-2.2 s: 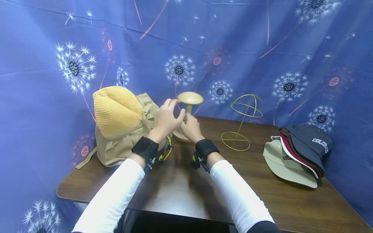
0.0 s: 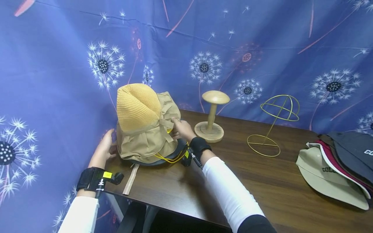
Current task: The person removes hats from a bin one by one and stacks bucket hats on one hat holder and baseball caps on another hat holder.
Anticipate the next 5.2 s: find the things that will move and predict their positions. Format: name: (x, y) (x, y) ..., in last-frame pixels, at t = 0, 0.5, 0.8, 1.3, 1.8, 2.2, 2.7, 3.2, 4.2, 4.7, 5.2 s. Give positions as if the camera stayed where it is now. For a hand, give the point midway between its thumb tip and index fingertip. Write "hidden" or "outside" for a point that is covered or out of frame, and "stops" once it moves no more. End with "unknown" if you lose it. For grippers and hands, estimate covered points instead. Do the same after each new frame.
straw sun hat with khaki brim: (143, 120) (143, 120) (143, 119) (142, 119) (141, 115) (141, 107) (144, 105) (165, 115) (196, 129) (195, 127) (194, 126)
left hand: (111, 132) (116, 146) (119, 148) (120, 148) (121, 142) (116, 131) (117, 129) (129, 130) (155, 158) unknown
right hand: (176, 121) (178, 115) (180, 118) (180, 117) (179, 114) (181, 109) (186, 107) (206, 117) (233, 117) unknown

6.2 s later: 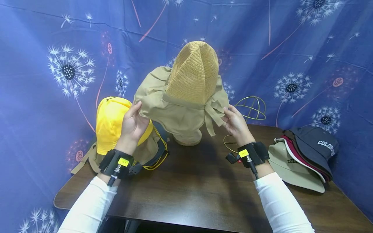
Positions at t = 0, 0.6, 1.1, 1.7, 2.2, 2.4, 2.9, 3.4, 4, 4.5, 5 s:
straw sun hat with khaki brim: (186, 92) (185, 99) (186, 109) (187, 113) (188, 121) stops
left hand: (143, 96) (153, 102) (155, 110) (159, 118) (160, 126) (162, 128) (163, 130) (160, 129) (156, 133) (161, 137) (193, 145)
right hand: (227, 105) (224, 110) (221, 118) (221, 124) (222, 132) (222, 134) (224, 134) (222, 135) (224, 137) (230, 138) (237, 138)

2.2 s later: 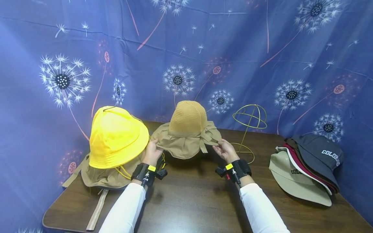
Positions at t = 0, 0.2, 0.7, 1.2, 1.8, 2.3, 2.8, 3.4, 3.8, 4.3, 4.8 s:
left hand: (158, 135) (160, 136) (161, 138) (158, 138) (154, 142) (158, 147) (192, 155) (250, 163) (288, 168) (310, 161) (316, 166)
right hand: (222, 140) (222, 142) (225, 142) (222, 144) (225, 145) (230, 147) (237, 147) (279, 149) (316, 157) (344, 174) (345, 177)

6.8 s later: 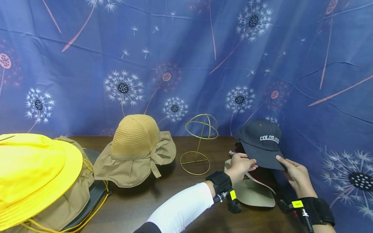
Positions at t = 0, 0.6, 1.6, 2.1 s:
dark gray Colorado baseball cap: (261, 142) (254, 128) (223, 112) (210, 113)
left hand: (257, 159) (248, 144) (218, 130) (206, 131)
right hand: (288, 158) (277, 146) unknown

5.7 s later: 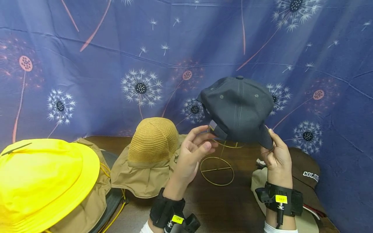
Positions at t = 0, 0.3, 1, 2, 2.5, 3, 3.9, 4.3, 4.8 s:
dark gray Colorado baseball cap: (238, 109) (232, 103) (231, 112) (229, 131) (228, 139) (228, 142) (227, 144) stops
left hand: (215, 137) (229, 137) (234, 138) (222, 142) (221, 150) (219, 155) (216, 156) (215, 156) (214, 159)

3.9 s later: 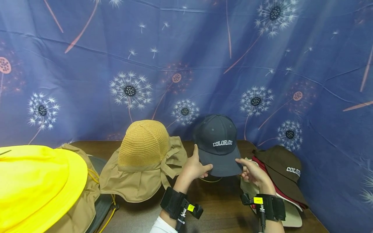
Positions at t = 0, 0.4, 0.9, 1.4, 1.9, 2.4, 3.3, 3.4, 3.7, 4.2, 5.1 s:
left hand: (207, 156) (206, 155) (205, 159) (204, 163) (204, 164) (204, 165) (208, 175) (211, 178) (234, 178) (262, 170) (273, 172)
right hand: (242, 165) (241, 161) (240, 163) (238, 165) (236, 166) (236, 166) (238, 164) (240, 163) (257, 155) (302, 164) (304, 181)

